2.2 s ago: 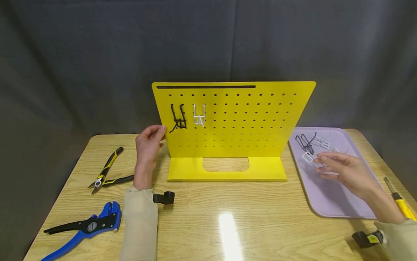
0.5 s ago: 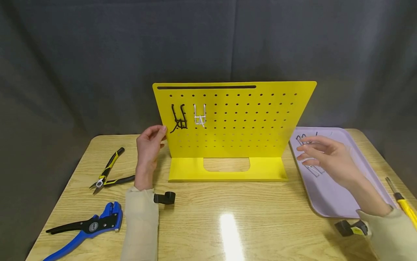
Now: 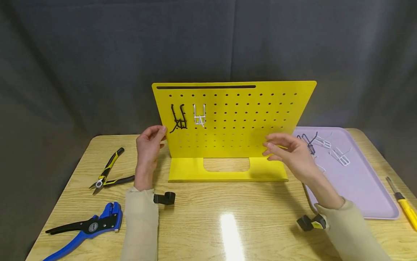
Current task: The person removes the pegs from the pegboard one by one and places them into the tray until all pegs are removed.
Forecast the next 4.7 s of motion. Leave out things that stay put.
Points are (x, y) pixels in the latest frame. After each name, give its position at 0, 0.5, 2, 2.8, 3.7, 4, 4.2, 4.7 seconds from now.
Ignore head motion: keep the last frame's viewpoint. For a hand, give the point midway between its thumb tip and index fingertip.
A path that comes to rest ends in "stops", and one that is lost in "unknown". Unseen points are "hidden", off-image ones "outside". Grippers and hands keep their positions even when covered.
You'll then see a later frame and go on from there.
white wire peg hook: (199, 117) (199, 117) (199, 116) (200, 117) (251, 119) (269, 125) (275, 128) (291, 144)
right hand: (264, 143) (238, 134) (200, 126) (202, 128) (252, 130) (268, 135) (275, 138) (293, 149)

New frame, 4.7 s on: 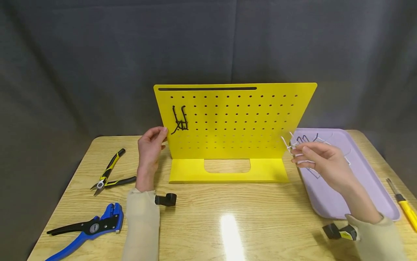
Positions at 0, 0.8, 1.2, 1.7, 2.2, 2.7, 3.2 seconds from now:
white wire peg hook: (291, 145) (333, 162) (339, 168) (340, 175) (339, 176) (339, 176) hidden
right hand: (293, 150) (335, 161) (343, 165) (342, 171) (343, 168) (347, 161) (295, 138)

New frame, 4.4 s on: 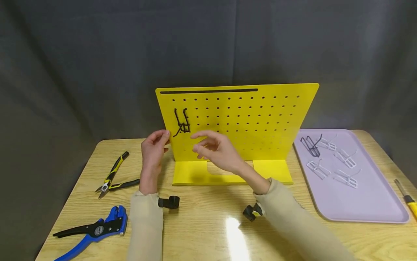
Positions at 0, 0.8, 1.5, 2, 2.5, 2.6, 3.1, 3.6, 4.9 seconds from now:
black wire peg hook: (182, 123) (182, 121) (181, 122) (183, 129) (204, 144) (209, 143) (232, 146) (266, 149) (353, 177)
right hand: (196, 141) (175, 137) (177, 137) (189, 141) (212, 144) (217, 143) (239, 146) (272, 148) (361, 169)

